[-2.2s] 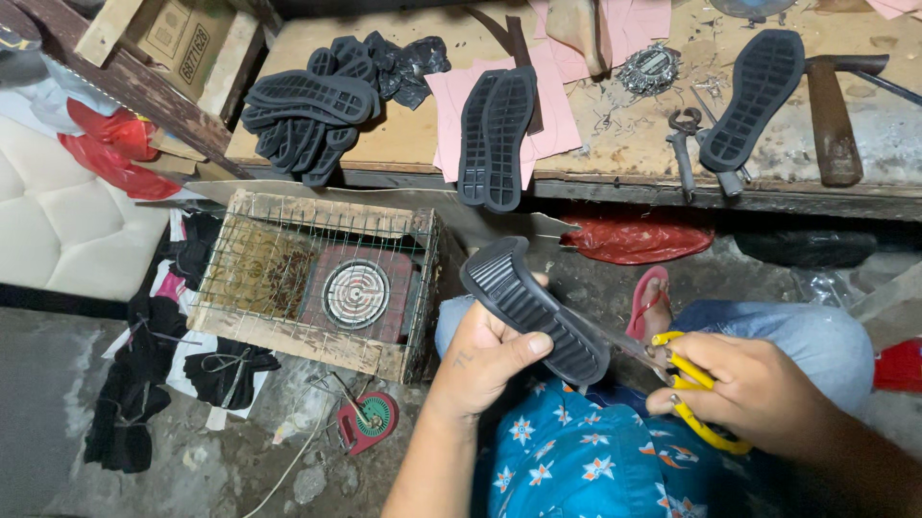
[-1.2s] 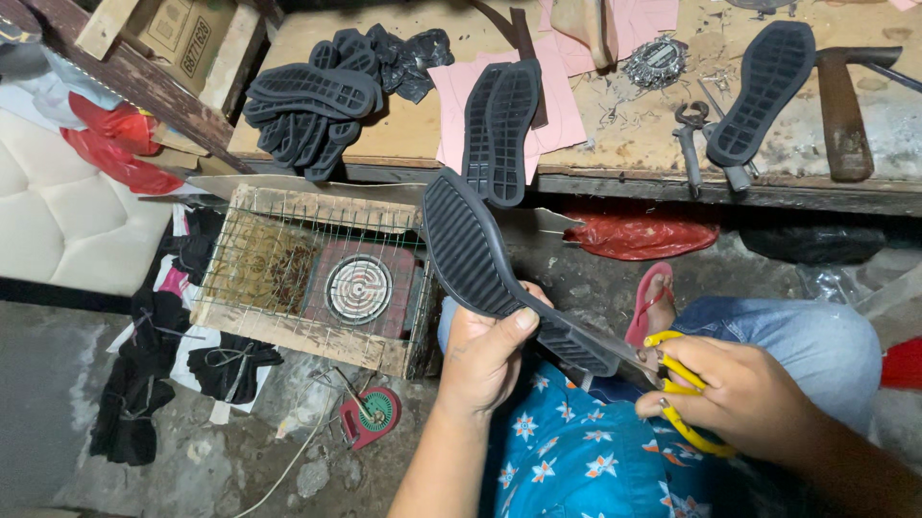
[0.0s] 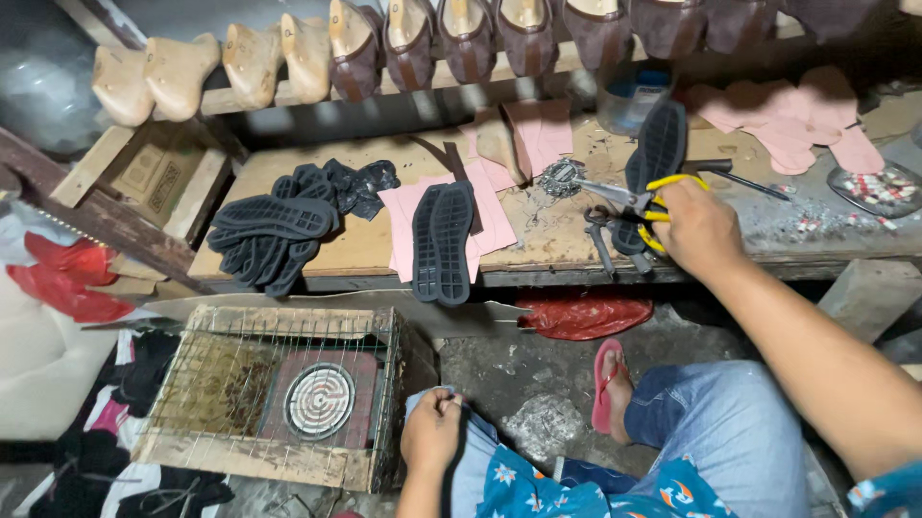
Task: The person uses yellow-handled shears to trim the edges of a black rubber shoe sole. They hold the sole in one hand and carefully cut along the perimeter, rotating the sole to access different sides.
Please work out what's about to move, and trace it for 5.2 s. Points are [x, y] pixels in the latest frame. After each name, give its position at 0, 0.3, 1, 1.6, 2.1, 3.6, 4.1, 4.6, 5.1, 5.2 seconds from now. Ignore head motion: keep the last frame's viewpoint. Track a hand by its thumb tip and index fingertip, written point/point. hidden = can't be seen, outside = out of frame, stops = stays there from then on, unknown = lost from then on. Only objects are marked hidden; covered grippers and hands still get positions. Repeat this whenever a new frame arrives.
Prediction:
yellow-handled shears: [643, 203] [632, 240] [674, 379] [654, 378] [590, 388] [607, 394] [613, 389] [621, 389] stops
black rubber shoe sole: [653, 170] [632, 198] stops
black rubber shoe sole: [451, 243] [451, 243] [429, 235] [510, 386] [517, 388] [508, 387] [489, 388] [496, 398] [506, 399] [508, 397]
left hand: [459, 401]/[448, 398] [469, 367]/[440, 338] [420, 246]/[408, 233] [430, 332]/[440, 301] [480, 375]/[485, 342] [485, 377]/[491, 352] [493, 393]/[489, 338] [500, 402]/[499, 337] [509, 412]/[509, 339] [514, 412]/[508, 343]
right hand: [654, 220]/[658, 193] [628, 249]/[635, 224] [640, 374]/[649, 358] [636, 387]/[635, 357] [584, 435]/[591, 369] [595, 439]/[605, 385] [622, 448]/[625, 386] [648, 450]/[634, 398] [656, 448]/[637, 406] [652, 427]/[631, 382]

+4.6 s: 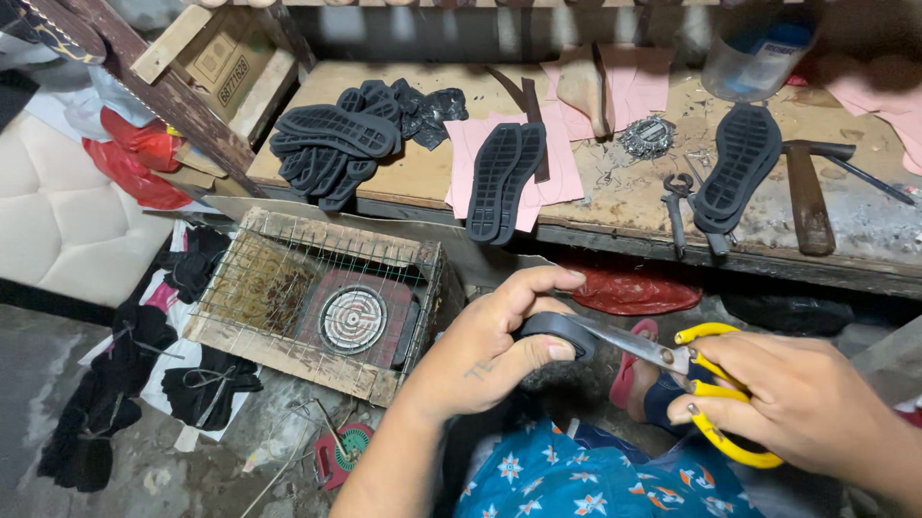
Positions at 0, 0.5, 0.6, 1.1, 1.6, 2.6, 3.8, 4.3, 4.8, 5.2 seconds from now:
yellow-handled shears: [681, 364] [684, 364] [683, 363] [697, 321] [648, 366] [663, 393] [662, 386] [665, 385] [645, 389] [658, 386]
black rubber shoe sole: [555, 342] [564, 346] [566, 345] [599, 319] [513, 298] [487, 298] [494, 306] stops
left hand: [563, 347]/[573, 281] [568, 358]/[582, 286] [574, 360]/[580, 290] [611, 353]/[602, 371] [514, 303]/[534, 283] [508, 314]/[512, 295] [505, 318]/[511, 301] [499, 319]/[506, 302] [495, 319]/[502, 303] [513, 329]/[519, 309]
right hand: [697, 430]/[695, 376] [707, 429]/[696, 384] [705, 408]/[693, 359] [650, 345]/[661, 317] [628, 406]/[647, 344] [659, 450]/[668, 413] [660, 440]/[669, 377] [667, 444]/[667, 398] [639, 448]/[650, 414] [649, 443]/[662, 381]

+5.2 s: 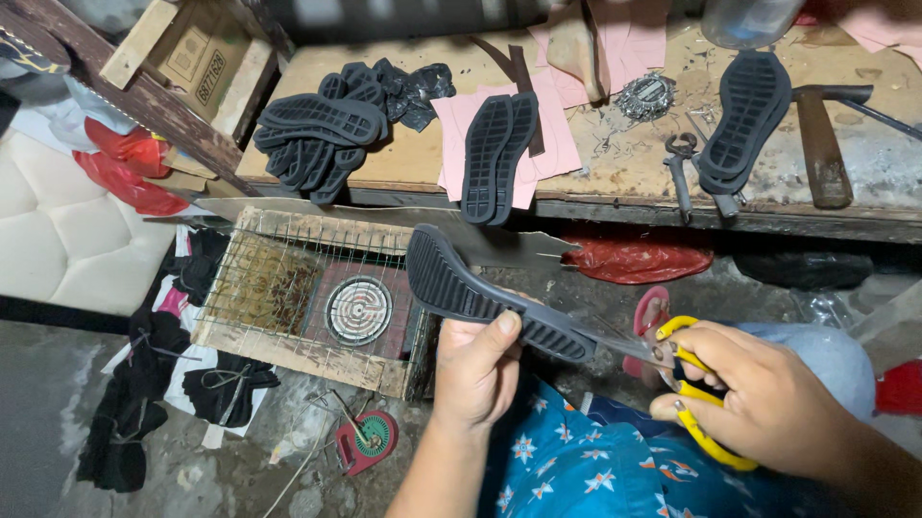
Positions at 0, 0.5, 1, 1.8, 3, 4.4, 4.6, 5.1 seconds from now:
yellow-handled shears: [668, 363] [674, 364] [665, 367] [661, 374] [651, 373] [656, 379] [678, 354] [657, 380]
black rubber shoe sole: [490, 299] [507, 305] [518, 312] [505, 305] [526, 323] [544, 325] [551, 335] [543, 337]
left hand: [512, 318]/[517, 296] [524, 325]/[525, 295] [546, 337]/[535, 298] [524, 326]/[525, 293] [538, 335]/[548, 317] [558, 346]/[562, 307] [527, 333]/[538, 293] [542, 342]/[553, 319]
right hand: [661, 421]/[672, 356] [691, 429]/[674, 380] [665, 422]/[663, 364] [655, 429]/[659, 364] [655, 423]/[656, 362] [658, 414]/[660, 365] [660, 390]/[671, 350] [652, 436]/[659, 381]

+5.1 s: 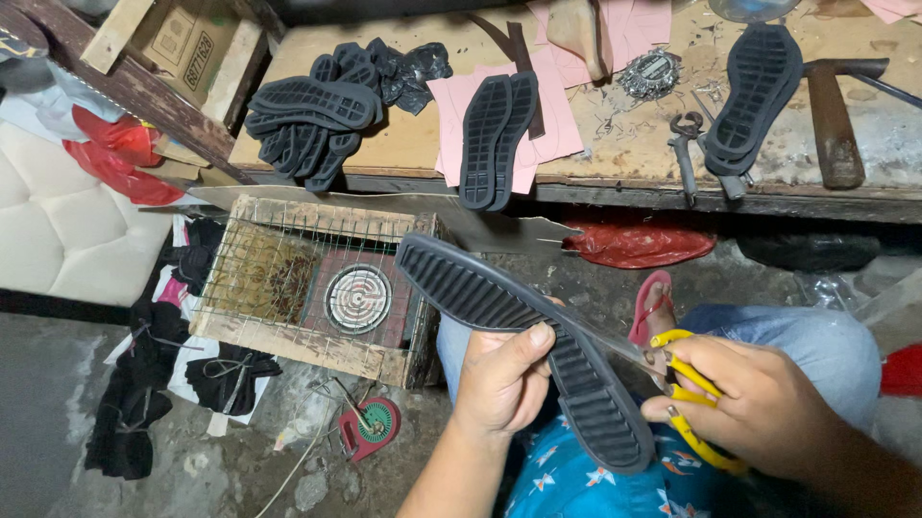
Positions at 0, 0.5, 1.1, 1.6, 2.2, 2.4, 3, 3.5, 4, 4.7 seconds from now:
black rubber shoe sole: [545, 327] [553, 333] [557, 337] [561, 338] [564, 344] [568, 344] [545, 315] [542, 322] [547, 328] [560, 342]
left hand: [544, 333]/[554, 309] [551, 335]/[568, 318] [557, 340]/[569, 301] [545, 337]/[560, 296] [556, 342]/[575, 314] [562, 344]/[582, 313] [549, 343]/[560, 301] [540, 332]/[547, 285] [544, 334]/[554, 306] [561, 346]/[566, 294]
right hand: [656, 425]/[663, 369] [655, 412]/[660, 356] [660, 422]/[657, 387] [665, 412]/[666, 366] [653, 424]/[664, 395] [655, 412]/[669, 357] [661, 407]/[665, 345] [639, 416]/[656, 356] [651, 425]/[649, 395] [648, 427]/[656, 365]

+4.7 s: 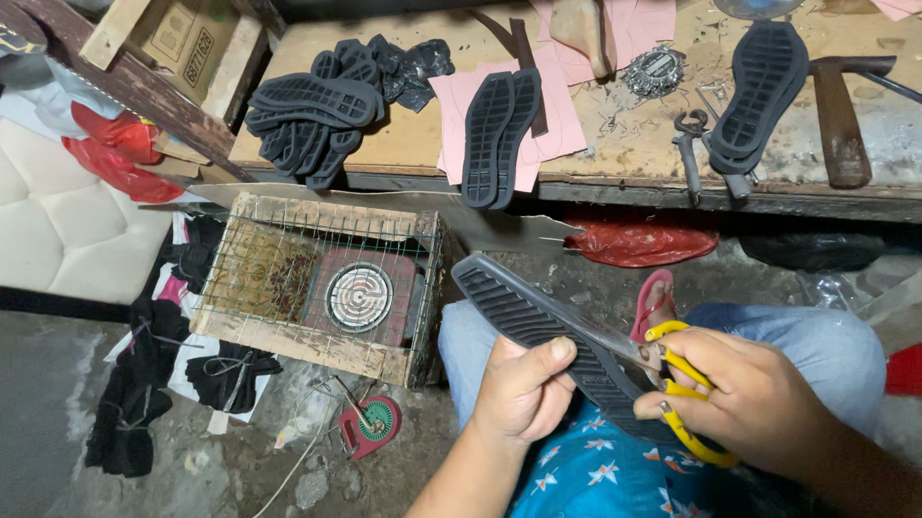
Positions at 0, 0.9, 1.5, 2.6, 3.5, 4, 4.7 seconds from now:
yellow-handled shears: [653, 364] [659, 364] [657, 362] [656, 359] [676, 357] [668, 365] [685, 361]
black rubber shoe sole: [565, 342] [573, 346] [555, 336] [583, 350] [565, 340] [580, 356] [570, 359]
left hand: [567, 346]/[571, 293] [585, 357]/[597, 310] [530, 331]/[549, 305] [569, 344]/[576, 312] [558, 345]/[565, 323] [572, 355]/[577, 331] [558, 353]/[568, 322]
right hand: [653, 427]/[661, 366] [659, 431]/[662, 390] [653, 422]/[659, 356] [653, 422]/[667, 369] [677, 411]/[684, 351] [663, 427]/[671, 363] [696, 439]/[685, 368]

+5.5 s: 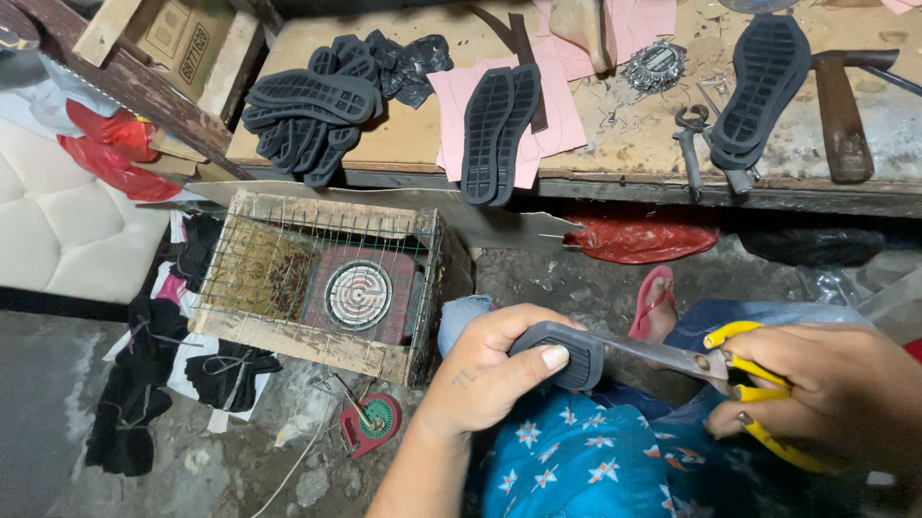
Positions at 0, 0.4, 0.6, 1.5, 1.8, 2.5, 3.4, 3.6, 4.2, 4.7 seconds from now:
yellow-handled shears: [715, 370] [697, 359] [694, 362] [673, 363] [668, 366] [673, 362] [683, 361] [688, 341] [702, 297] [699, 347]
black rubber shoe sole: [565, 355] [585, 368] [581, 364] [580, 351] [584, 355] [585, 355] [589, 357] [618, 362] [574, 301] [505, 293]
left hand: [561, 357]/[579, 337] [584, 369]/[601, 350] [581, 364]/[598, 345] [561, 347]/[569, 317] [562, 347]/[565, 314] [566, 350]/[573, 315] [577, 355]/[578, 317] [619, 370]/[604, 322] [555, 311]/[582, 278] [511, 311]/[513, 266]
right hand: [738, 440]/[724, 367] [715, 425]/[706, 343] [710, 431]/[704, 347] [665, 424]/[670, 351] [670, 430]/[671, 365] [666, 427]/[672, 354] [671, 410]/[684, 365] [659, 386]/[658, 327] [651, 347]/[656, 308] [696, 415]/[706, 349]

